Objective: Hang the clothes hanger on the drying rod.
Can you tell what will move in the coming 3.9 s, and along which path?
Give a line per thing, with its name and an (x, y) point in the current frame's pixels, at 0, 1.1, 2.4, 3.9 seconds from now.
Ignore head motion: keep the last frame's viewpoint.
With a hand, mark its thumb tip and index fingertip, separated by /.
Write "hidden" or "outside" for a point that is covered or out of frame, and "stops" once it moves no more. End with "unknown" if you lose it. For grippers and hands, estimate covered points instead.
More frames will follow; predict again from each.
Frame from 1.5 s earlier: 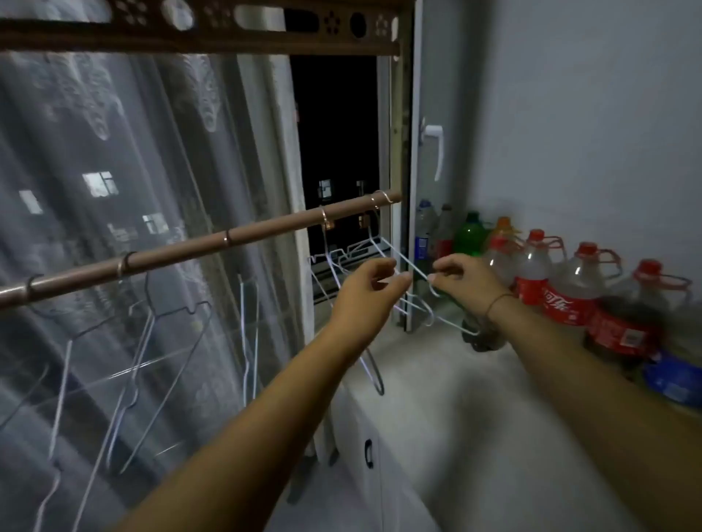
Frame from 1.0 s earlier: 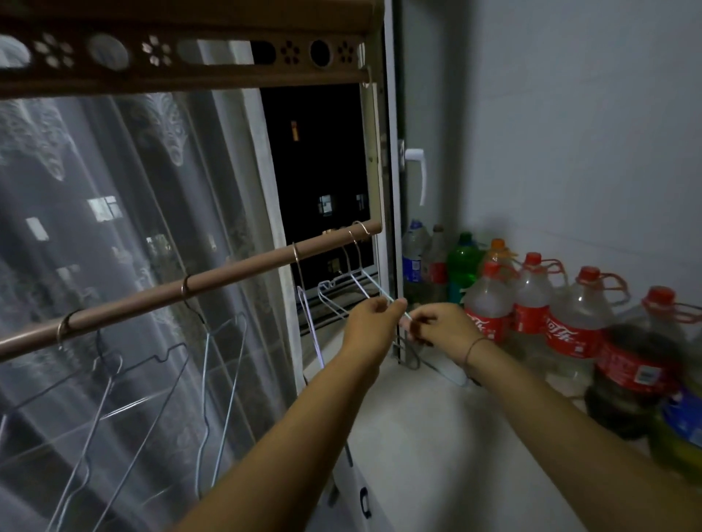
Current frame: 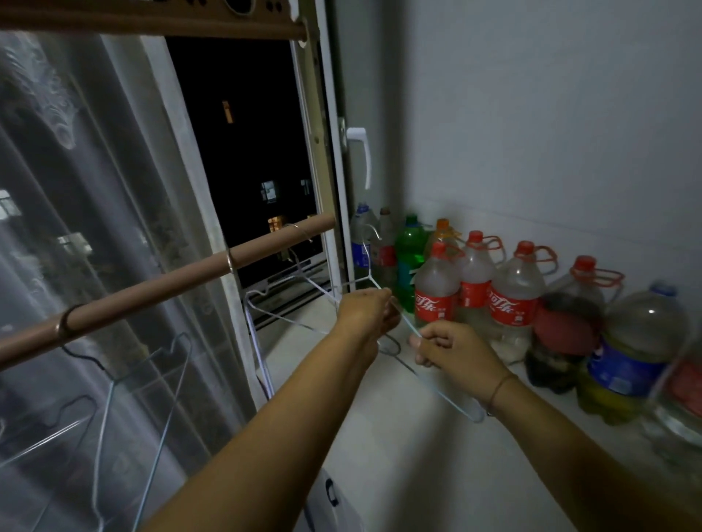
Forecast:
light blue wire hanger: (400, 340) (464, 344) (375, 282) (367, 308)
pale lavender wire hanger: (302, 296) (302, 296) (315, 332) (312, 331)
left hand: (388, 294)/(396, 299) (399, 301)/(406, 303) (308, 283)/(317, 289) (306, 311)/(309, 316)
right hand: (410, 339)/(409, 347) (479, 302)/(484, 309) (368, 236)/(362, 243) (310, 315)/(307, 333)

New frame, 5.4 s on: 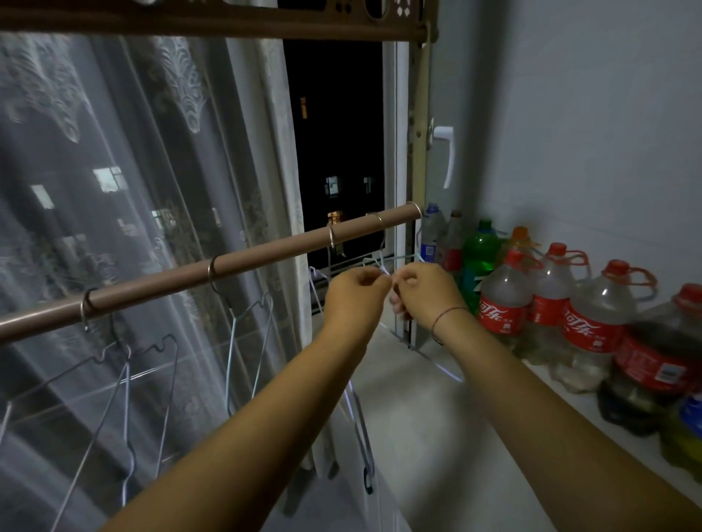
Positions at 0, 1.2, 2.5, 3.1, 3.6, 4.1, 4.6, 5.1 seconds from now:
pale lavender wire hanger: (400, 307) (357, 336) stops
lavender wire hanger: (349, 378) (298, 351) (389, 332) (314, 370) stops
periwinkle wire hanger: (126, 422) (126, 422) (126, 422) (126, 422) (126, 422) (31, 470) (77, 453) (104, 474)
left hand: (387, 272)/(391, 265) (306, 324)/(311, 330) (325, 277)/(334, 271) (170, 326)/(174, 308) (53, 388)/(73, 380) (107, 356)/(131, 358) (134, 360)/(149, 350) (129, 431)/(152, 421)
right hand: (396, 277)/(387, 284) (314, 315)/(310, 300) (375, 275)/(361, 276) (299, 297)/(301, 268) (61, 430)/(97, 391) (94, 394)/(88, 379) (142, 375)/(127, 373) (168, 409)/(170, 378)

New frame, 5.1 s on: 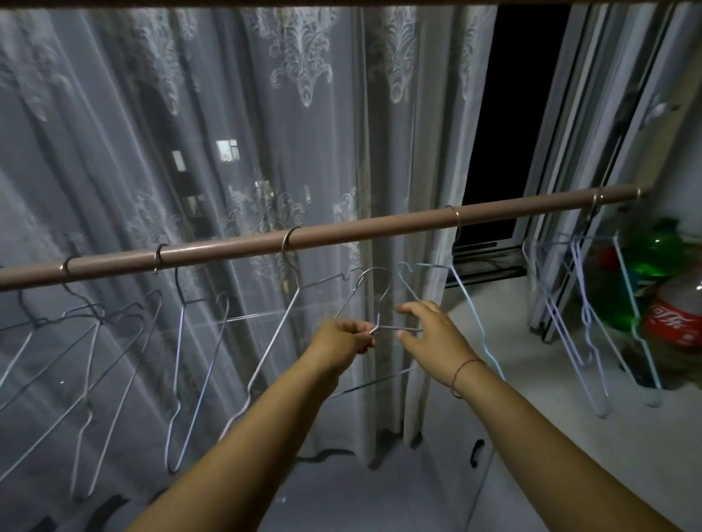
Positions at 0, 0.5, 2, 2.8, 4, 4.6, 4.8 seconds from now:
periwinkle wire hanger: (373, 356) (389, 368) (421, 343) (397, 314) stops
periwinkle wire hanger: (192, 378) (192, 378) (192, 378) (192, 378) (176, 381) (247, 386) (242, 357)
left hand: (366, 335)/(377, 333) (369, 324)/(374, 320) (409, 282)/(415, 294) (166, 312)/(176, 307) (189, 351)/(209, 347) (226, 340)/(216, 336) (233, 316)/(245, 324)
right hand: (398, 325)/(394, 303) (418, 350)/(407, 358) (415, 316)/(406, 300) (193, 359)/(209, 319) (226, 351)/(228, 327) (248, 363)/(231, 368) (252, 335)/(237, 335)

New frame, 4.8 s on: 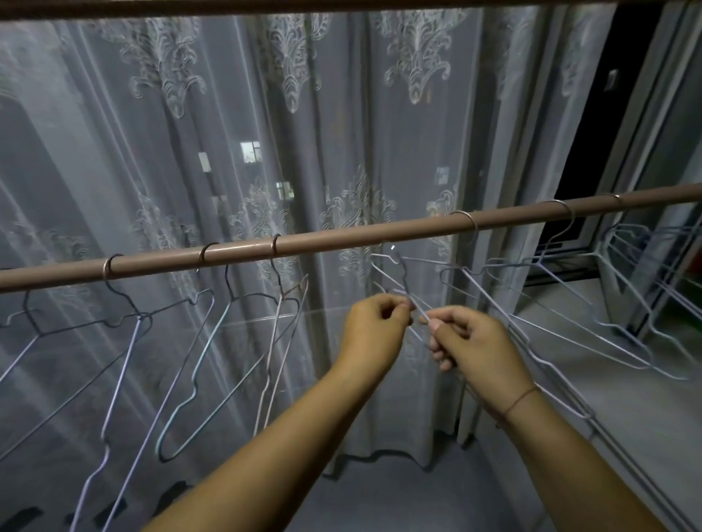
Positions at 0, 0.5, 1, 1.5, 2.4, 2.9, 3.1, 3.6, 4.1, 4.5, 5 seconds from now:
periwinkle wire hanger: (422, 340) (451, 353) (402, 341) (402, 341) (402, 341) (402, 341) (402, 341) (402, 341) (402, 341) (402, 341) hidden
pale teal wire hanger: (219, 367) (219, 367) (219, 367) (219, 367) (215, 381) (226, 392) (246, 393) (268, 369) (309, 365) (308, 353) (308, 353)
left hand: (406, 301)/(420, 309) (431, 289)/(442, 299) (354, 281)/(363, 289) (190, 305)/(200, 299) (228, 324)/(227, 329) (219, 364)/(237, 367) (218, 377)/(238, 381) (243, 331)/(243, 351) (278, 299)/(282, 322) (232, 307)/(245, 321) outside/(3, 314)
right hand: (431, 320)/(417, 319) (440, 301)/(429, 300) (400, 301)/(404, 268) (199, 355)/(206, 321) (236, 336)/(239, 332) (260, 363)/(262, 337) (266, 370)/(263, 353) (258, 360)/(243, 370) (283, 327)/(257, 332) (263, 333)/(260, 304) outside

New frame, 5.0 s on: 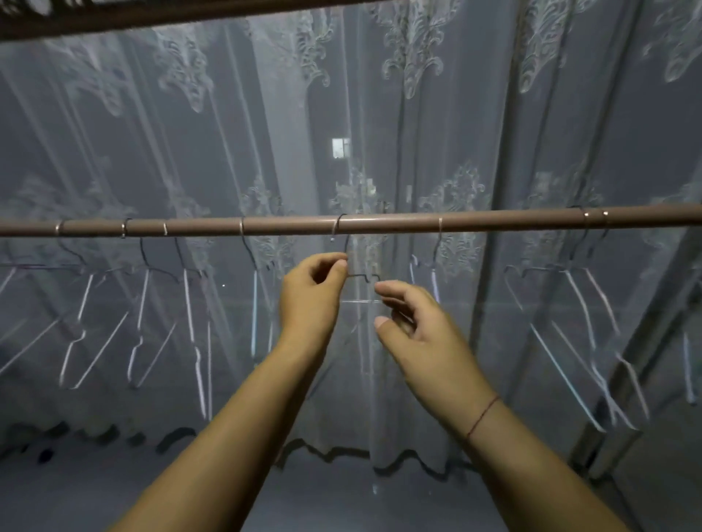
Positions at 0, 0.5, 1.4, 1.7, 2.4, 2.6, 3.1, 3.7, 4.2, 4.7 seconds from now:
periwinkle wire hanger: (340, 318) (316, 342) (353, 312) (354, 310) (317, 386) (338, 373) (396, 325) (419, 325) (428, 330) (397, 335)
left hand: (344, 258)/(350, 251) (330, 287)/(338, 295) (350, 260)/(352, 264) (348, 262)/(350, 264) (331, 340)/(341, 347) (329, 339)/(341, 346) (385, 287)/(394, 297) (405, 279)/(417, 283) (404, 290)/(413, 291) (383, 296)/(387, 290)
right hand: (373, 314)/(368, 280) (308, 323)/(319, 310) (346, 276)/(340, 294) (357, 282)/(349, 293) (355, 345)/(351, 338) (357, 351)/(355, 361) (392, 297)/(377, 301) (414, 293)/(397, 292) (409, 300)/(396, 297) (387, 304)/(372, 301)

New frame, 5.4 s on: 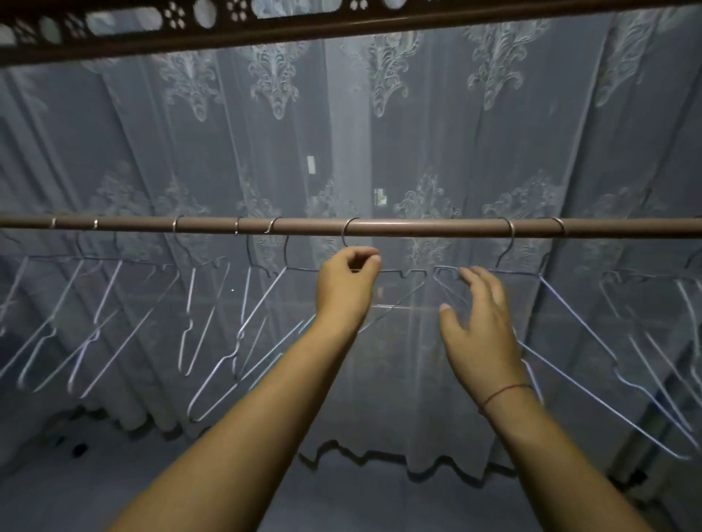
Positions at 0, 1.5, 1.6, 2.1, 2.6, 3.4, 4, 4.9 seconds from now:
pale pink wire hanger: (252, 335) (269, 335) (269, 345) (284, 385) (314, 387) (333, 345) (316, 337) (316, 337)
pale blue wire hanger: (250, 313) (250, 313) (250, 313) (250, 313) (250, 313) (250, 313) (250, 313) (271, 297)
left hand: (378, 257)/(383, 250) (302, 287)/(301, 287) (297, 299)/(302, 297) (282, 368)/(296, 370) (307, 356)/(302, 364) (336, 267)/(336, 279) (295, 262)/(304, 264) (255, 256)/(252, 262)
right hand: (446, 300)/(459, 262) (289, 300)/(282, 300) (305, 310)/(302, 306) (323, 363)/(324, 348) (331, 366)/(328, 375) (329, 291)/(313, 279) (318, 287)/(340, 259) (240, 272)/(225, 277)

